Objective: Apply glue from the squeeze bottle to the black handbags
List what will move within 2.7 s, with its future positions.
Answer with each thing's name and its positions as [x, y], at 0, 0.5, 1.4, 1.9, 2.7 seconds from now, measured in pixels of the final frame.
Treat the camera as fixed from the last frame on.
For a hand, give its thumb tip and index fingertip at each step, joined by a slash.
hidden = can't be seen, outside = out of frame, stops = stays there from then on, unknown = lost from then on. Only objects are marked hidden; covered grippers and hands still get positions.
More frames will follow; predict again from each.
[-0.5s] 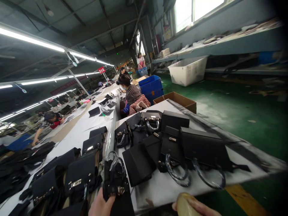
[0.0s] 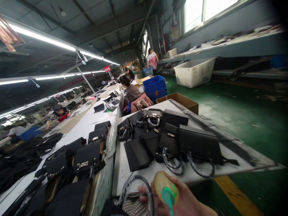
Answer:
glue squeeze bottle with green nozzle: [166, 189] [132, 185] [113, 180] [121, 168] [126, 180]
black handbag with plastic-wrapped handle: [121, 197] outside outside outside outside
right hand: [168, 175]/[155, 186] [134, 173]/[124, 191] [114, 172]/[104, 186] [121, 164]/[109, 176] [126, 172]/[120, 187]

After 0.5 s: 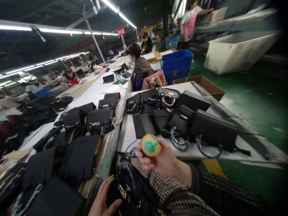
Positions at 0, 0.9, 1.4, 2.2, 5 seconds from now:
glue squeeze bottle with green nozzle: [150, 146] [134, 138] [141, 130] [140, 142] [153, 166]
black handbag with plastic-wrapped handle: [135, 192] [133, 189] [128, 203] [135, 208] [123, 192]
left hand: [120, 196]/[116, 180] [130, 206]/[136, 202] unknown
right hand: [154, 136]/[141, 149] [135, 131]/[125, 140] [139, 127]/[128, 134] [140, 136]/[134, 146] [154, 151]/[139, 169]

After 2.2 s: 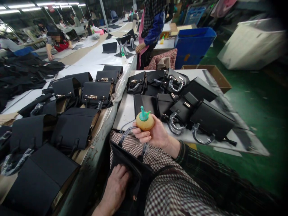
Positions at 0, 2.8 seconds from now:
glue squeeze bottle with green nozzle: [145, 121] [160, 145]
black handbag with plastic-wrapped handle: [130, 177] [120, 163]
left hand: [125, 175]/[130, 177] [118, 161]/[121, 152]
right hand: [146, 114]/[138, 123] [164, 131]/[144, 147]

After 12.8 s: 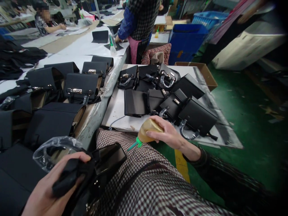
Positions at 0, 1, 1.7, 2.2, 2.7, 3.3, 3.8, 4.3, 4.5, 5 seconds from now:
glue squeeze bottle with green nozzle: [148, 131] [135, 135] [136, 137] [138, 140] [140, 145] [143, 151] [141, 144] [146, 154] [147, 159] [145, 152]
black handbag with plastic-wrapped handle: [97, 177] [106, 172] [106, 177] hidden hidden [107, 178] [106, 179] stops
left hand: [78, 167]/[85, 157] [101, 173]/[105, 166] [104, 190]/[108, 181] unknown
right hand: [146, 133]/[146, 123] [131, 139]/[132, 130] [133, 139]/[135, 131] [133, 139]/[136, 136] [136, 144]/[138, 142] [140, 150]/[140, 146] [137, 145]/[140, 140] [141, 154]/[141, 146] [143, 159]/[141, 150] [141, 152]/[141, 145]

